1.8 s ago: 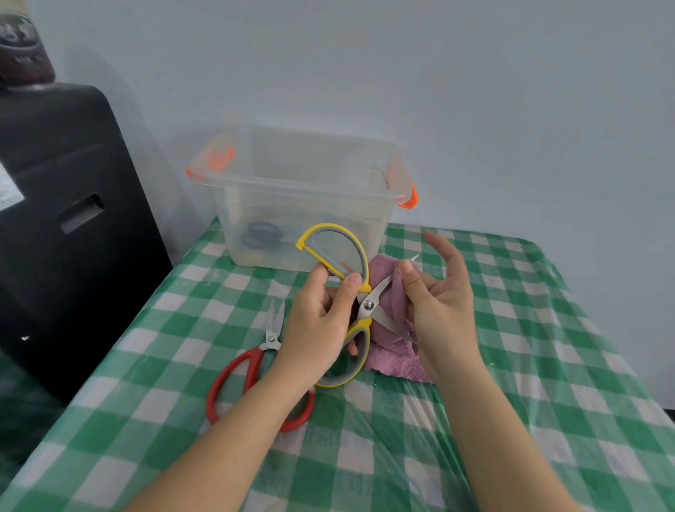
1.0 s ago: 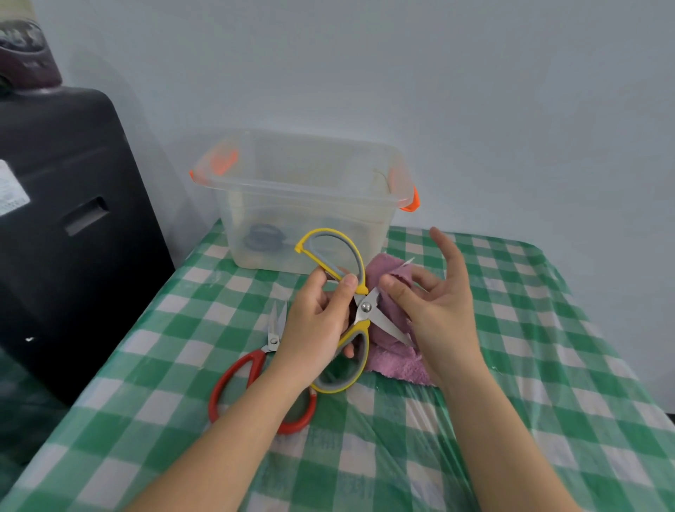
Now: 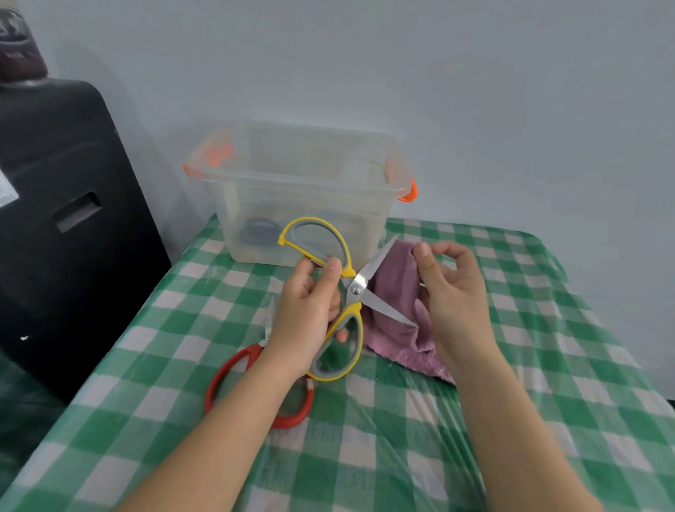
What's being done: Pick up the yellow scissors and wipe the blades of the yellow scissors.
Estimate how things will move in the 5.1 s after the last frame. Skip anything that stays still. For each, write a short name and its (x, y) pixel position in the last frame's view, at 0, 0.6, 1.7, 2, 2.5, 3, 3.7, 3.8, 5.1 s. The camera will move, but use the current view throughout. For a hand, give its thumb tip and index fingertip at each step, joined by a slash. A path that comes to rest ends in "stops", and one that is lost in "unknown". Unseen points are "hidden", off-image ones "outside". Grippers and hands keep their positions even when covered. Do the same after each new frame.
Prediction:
yellow and grey scissors: (351, 290) (363, 299) (353, 289) (352, 293) (351, 291) (350, 290) (360, 294) stops
pink cloth: (401, 309) (404, 313) (389, 324) (381, 325) (380, 323) (382, 323) (390, 319) stops
left hand: (337, 261)/(339, 279) (354, 269)/(353, 284) (339, 258)/(340, 272) (344, 262)/(338, 277) (340, 262)/(338, 276) (338, 260)/(337, 275) (347, 263)/(348, 280) stops
right hand: (419, 245)/(427, 250) (403, 262)/(428, 253) (367, 280)/(380, 279) (357, 291)/(381, 286) (354, 292)/(378, 283) (357, 290)/(378, 277) (397, 260)/(411, 275) (388, 261)/(405, 271) (380, 274)/(418, 265)

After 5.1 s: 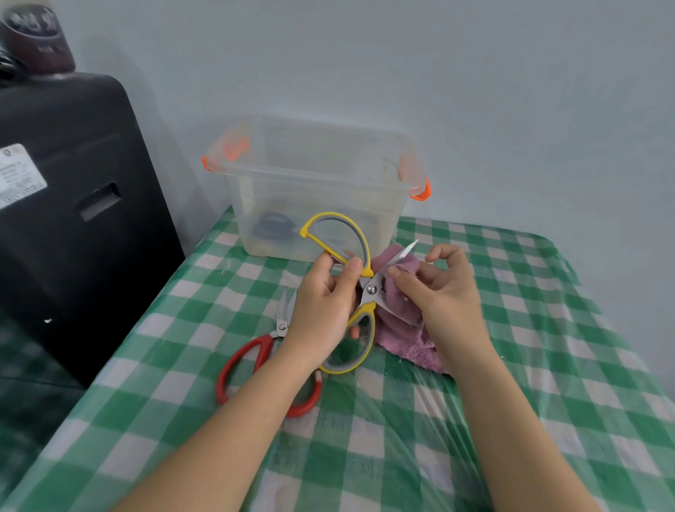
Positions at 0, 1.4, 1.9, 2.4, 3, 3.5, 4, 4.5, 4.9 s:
yellow and grey scissors: (365, 289) (375, 300) (360, 284) (369, 293) (359, 283) (381, 293) (387, 292) (365, 269) (358, 270)
pink cloth: (403, 315) (414, 309) (408, 302) (412, 304) (414, 299) (419, 306) (422, 309) (407, 305) (416, 300)
left hand: (355, 259)/(357, 274) (370, 268)/(375, 275) (348, 253)/(350, 274) (361, 261)/(364, 272) (349, 254)/(349, 270) (334, 245)/(341, 259) (387, 290)/(398, 274) (368, 264)/(365, 270) (358, 264)/(363, 278)
right hand: (390, 270)/(428, 262) (426, 257)/(453, 247) (439, 251)/(440, 243) (401, 263)/(434, 236) (429, 248)/(438, 235) (419, 262)/(442, 242) (417, 261)/(430, 251) (431, 254)/(429, 249) (454, 248)/(456, 235)

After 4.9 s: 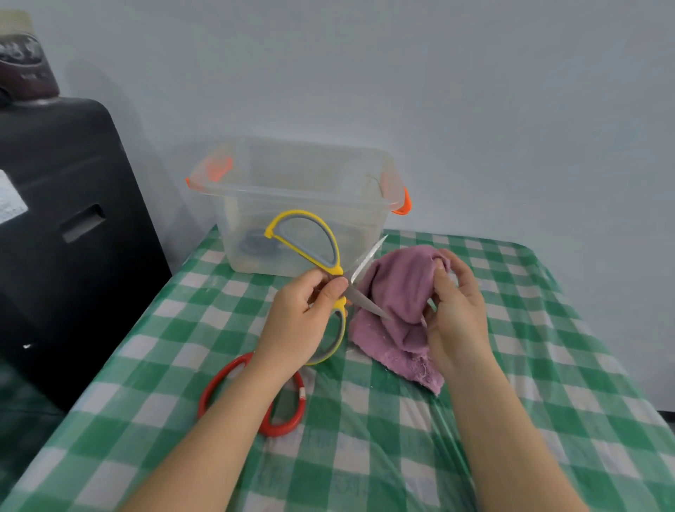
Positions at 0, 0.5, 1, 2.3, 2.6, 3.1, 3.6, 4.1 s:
yellow and grey scissors: (341, 285) (343, 292) (349, 297) stops
pink cloth: (400, 312) (391, 320) (385, 333) (375, 332) (375, 330) stops
left hand: (340, 279)/(345, 293) (341, 279)/(341, 304) (336, 271)/(356, 282) (335, 271)/(347, 291) (339, 273)/(354, 291) (336, 270)/(353, 283) (342, 274)/(355, 292) (337, 270)/(352, 283)
right hand: (434, 260)/(435, 248) (378, 280)/(377, 268) (353, 304)/(374, 281) (355, 288)/(357, 292) (349, 296)/(368, 291) (379, 288)/(380, 281) (350, 290)/(383, 283) (376, 285)/(387, 276)

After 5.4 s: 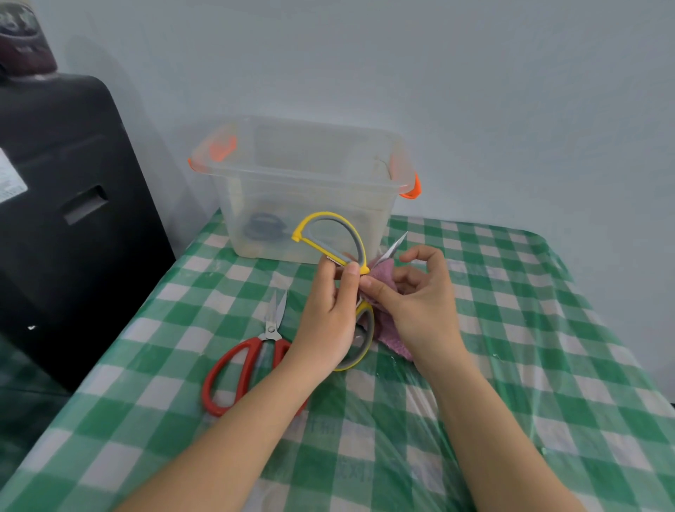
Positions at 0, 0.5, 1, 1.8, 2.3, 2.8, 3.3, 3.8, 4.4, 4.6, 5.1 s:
right hand: (359, 280)/(398, 261) (369, 284)/(401, 264) (382, 277)/(395, 261) (363, 290)/(382, 279) (357, 292)/(381, 281) (368, 285)/(384, 275) (365, 280)/(385, 280) (361, 280)/(385, 281) (361, 284)/(385, 282) (371, 279)/(390, 282) (361, 282)/(400, 278)

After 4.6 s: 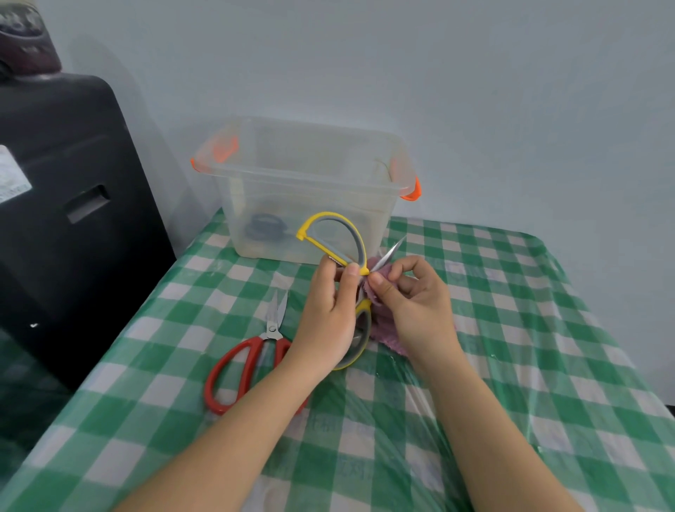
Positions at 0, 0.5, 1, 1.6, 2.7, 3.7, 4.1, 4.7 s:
left hand: (354, 261)/(361, 275) (355, 262)/(361, 277) (341, 255)/(351, 269) (351, 260)/(360, 272) (341, 254)/(349, 268) stops
right hand: (371, 279)/(390, 282) (362, 283)/(401, 279) (384, 261)/(387, 270) (369, 279)/(389, 279) (360, 276)/(374, 267) (359, 276)/(371, 276) (363, 281)/(368, 282) (364, 277)/(368, 272)

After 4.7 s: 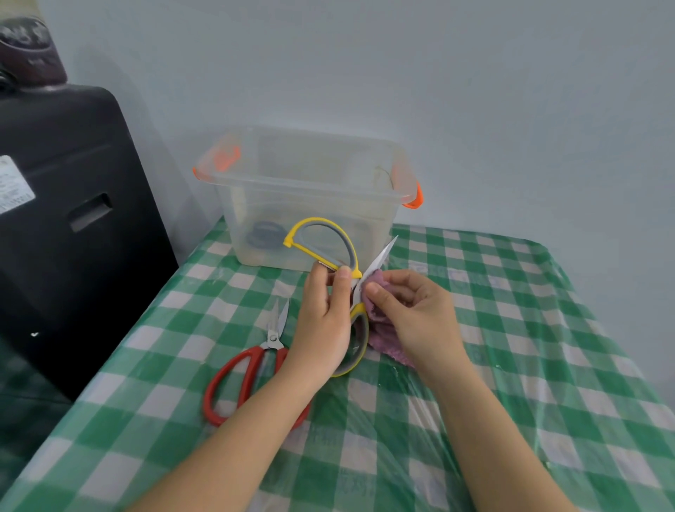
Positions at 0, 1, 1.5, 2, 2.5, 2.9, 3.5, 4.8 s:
left hand: (344, 264)/(355, 274) (354, 267)/(365, 279) (342, 266)/(347, 286) (355, 270)/(364, 283) (351, 266)/(361, 278) (344, 265)/(354, 281) (348, 265)/(358, 277) (340, 264)/(351, 276)
right hand: (364, 285)/(369, 280) (363, 281)/(387, 284) (373, 283)/(376, 283) (374, 277)/(396, 276) (367, 285)/(388, 278) (388, 272)/(388, 278) (379, 281)/(388, 278) (389, 272)/(401, 273)

